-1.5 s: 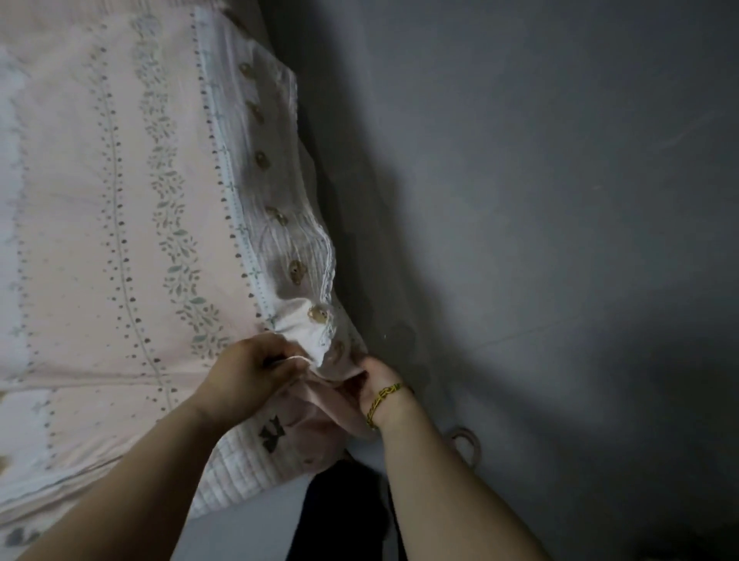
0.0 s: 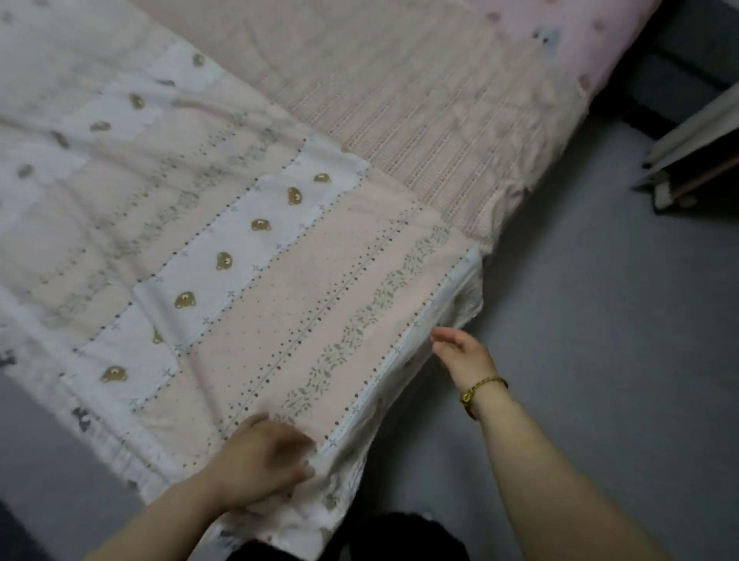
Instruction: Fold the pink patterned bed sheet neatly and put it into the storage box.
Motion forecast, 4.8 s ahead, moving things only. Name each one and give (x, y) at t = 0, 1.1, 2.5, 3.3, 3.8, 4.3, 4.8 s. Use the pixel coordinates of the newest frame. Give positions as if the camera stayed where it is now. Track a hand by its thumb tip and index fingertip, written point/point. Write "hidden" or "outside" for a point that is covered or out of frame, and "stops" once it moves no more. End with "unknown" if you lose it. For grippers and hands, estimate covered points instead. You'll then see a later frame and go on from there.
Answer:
pink and white bear-patterned bed sheet: (173, 231) (236, 269) (339, 213) (373, 254) (245, 246) (106, 110) (124, 152)
left hand: (331, 469)/(321, 437) (284, 509)/(270, 516) unknown
right hand: (437, 345)/(430, 332) (459, 310)/(458, 309) outside/(644, 25) (672, 224)/(648, 224) (566, 159)/(543, 164) (341, 69)/(333, 83) (375, 182)/(383, 168)

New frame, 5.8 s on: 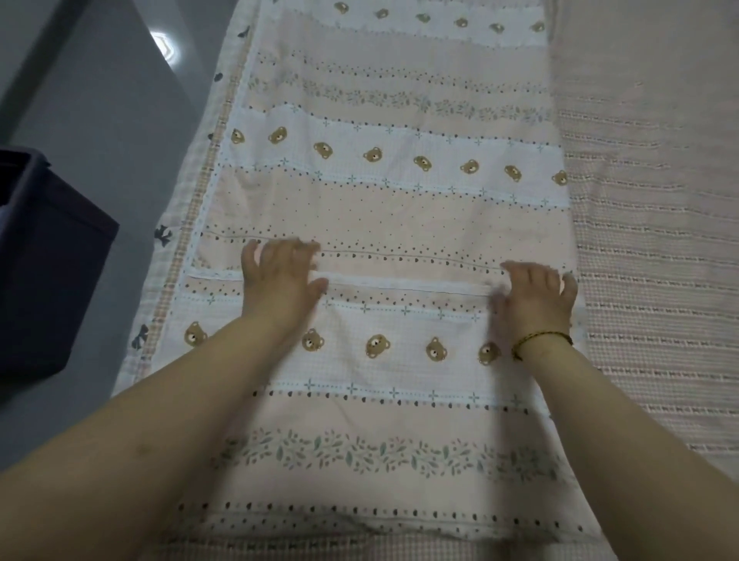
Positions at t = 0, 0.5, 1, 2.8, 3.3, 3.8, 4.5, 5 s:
pink and white bear-patterned bed sheet: (387, 197) (392, 218) (384, 239) hidden hidden hidden (424, 301) (424, 225)
left hand: (323, 266)/(314, 239) (291, 389)/(268, 362) (308, 489)/(296, 452) unknown
right hand: (501, 287)/(502, 265) (434, 422)/(455, 373) (346, 489)/(368, 450) unknown

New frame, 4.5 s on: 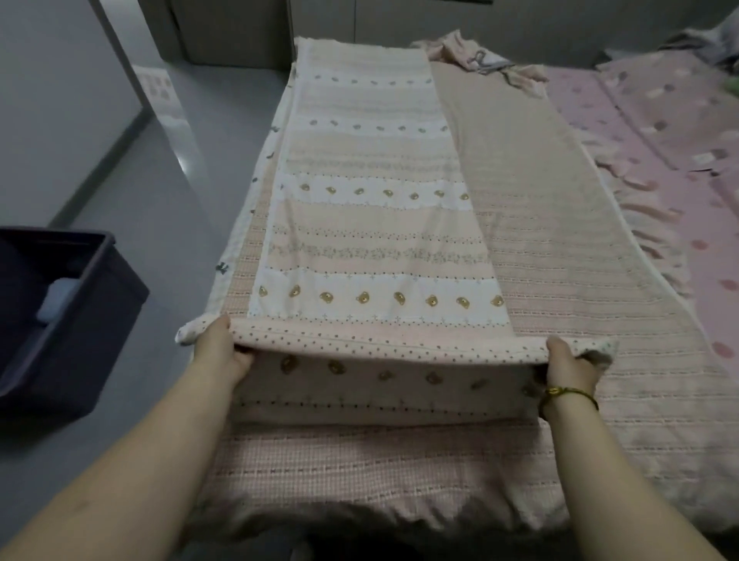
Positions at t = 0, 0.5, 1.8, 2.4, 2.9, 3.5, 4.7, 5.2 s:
pink and white bear-patterned bed sheet: (375, 249) (383, 246) (379, 257) (378, 259) (375, 262) (377, 249) (399, 53) (402, 159)
left hand: (236, 312)/(238, 307) (298, 314)/(289, 299) (324, 291)/(313, 272) (296, 305)/(269, 285) (342, 347)/(333, 339) (292, 400)/(311, 422) (248, 37)/(253, 47) unknown
right hand: (550, 336)/(562, 345) (485, 336)/(498, 330) (470, 300)/(490, 283) (474, 330)/(493, 321) (372, 346)/(384, 344) (466, 403)/(454, 414) (549, 0)/(538, 20) unknown

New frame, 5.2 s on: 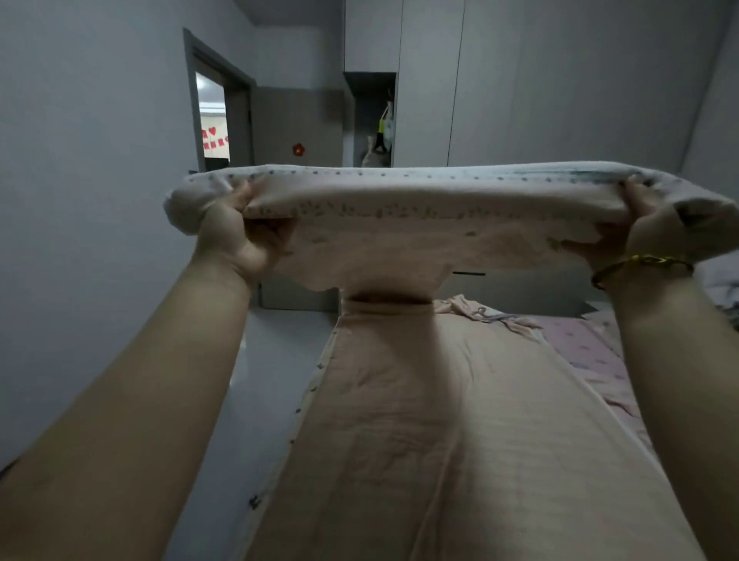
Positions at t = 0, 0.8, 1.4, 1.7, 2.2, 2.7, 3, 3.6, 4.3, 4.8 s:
pink and white bear-patterned bed sheet: (413, 426) outside outside (378, 514) (381, 521) (406, 519) (429, 521) (439, 517) (398, 543) (383, 558)

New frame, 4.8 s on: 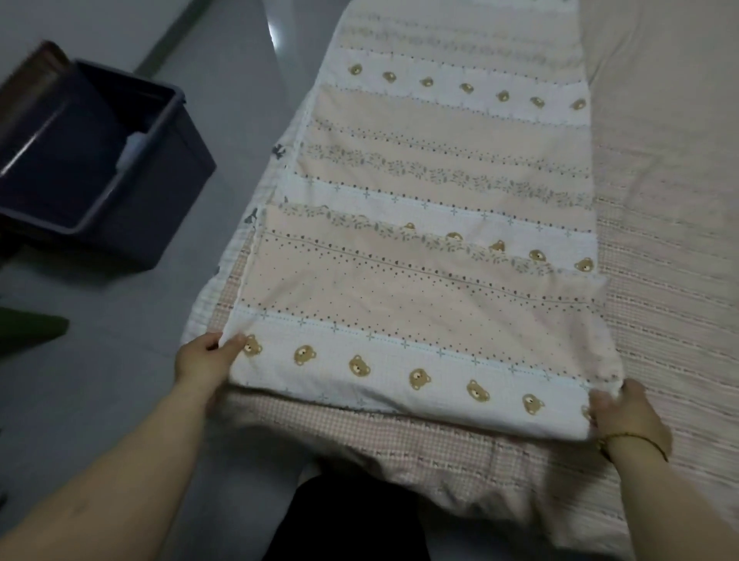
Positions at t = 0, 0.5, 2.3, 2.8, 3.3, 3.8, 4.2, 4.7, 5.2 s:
pink and white bear-patterned bed sheet: (427, 237) (432, 236) (407, 259) (422, 183) (432, 121) (423, 165) stops
left hand: (240, 335)/(226, 334) (265, 356)/(239, 362) (113, 336)/(166, 316) (207, 246)/(236, 230) (333, 142)/(321, 129) (380, 275)/(376, 246) (274, 187)/(257, 186) (252, 191)/(246, 197) (320, 262)/(315, 259)
right hand: (590, 395)/(616, 388) (407, 392)/(421, 374) (712, 510)/(720, 460) (637, 353)/(609, 342) (522, 198)/(547, 183) (404, 321)/(421, 296) (427, 197)/(440, 172) (392, 160)/(396, 153) (441, 295)/(442, 290)

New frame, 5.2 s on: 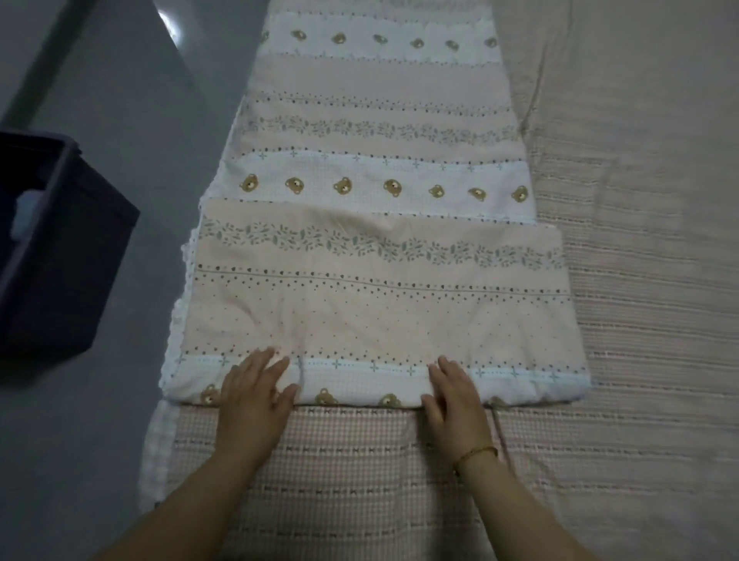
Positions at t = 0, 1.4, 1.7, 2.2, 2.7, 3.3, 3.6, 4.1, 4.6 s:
pink and white bear-patterned bed sheet: (381, 226) (375, 227) (385, 231) (387, 230) (392, 231) (404, 242) (414, 299) (357, 293) (376, 122)
left hand: (289, 369)/(281, 358) (235, 208)/(223, 216) (234, 230)/(205, 218) (261, 384)/(270, 393) (257, 367)/(274, 370) (166, 368)/(194, 352) (38, 467)/(85, 448) (79, 436)/(136, 403) (122, 116)/(172, 114)
right hand: (432, 375)/(431, 361) (468, 368)/(473, 372) (489, 375)/(478, 371) (569, 362)/(563, 360) (541, 375)/(524, 375) (579, 385)/(573, 382) outside (620, 452)/(599, 429) (599, 141)/(588, 151)

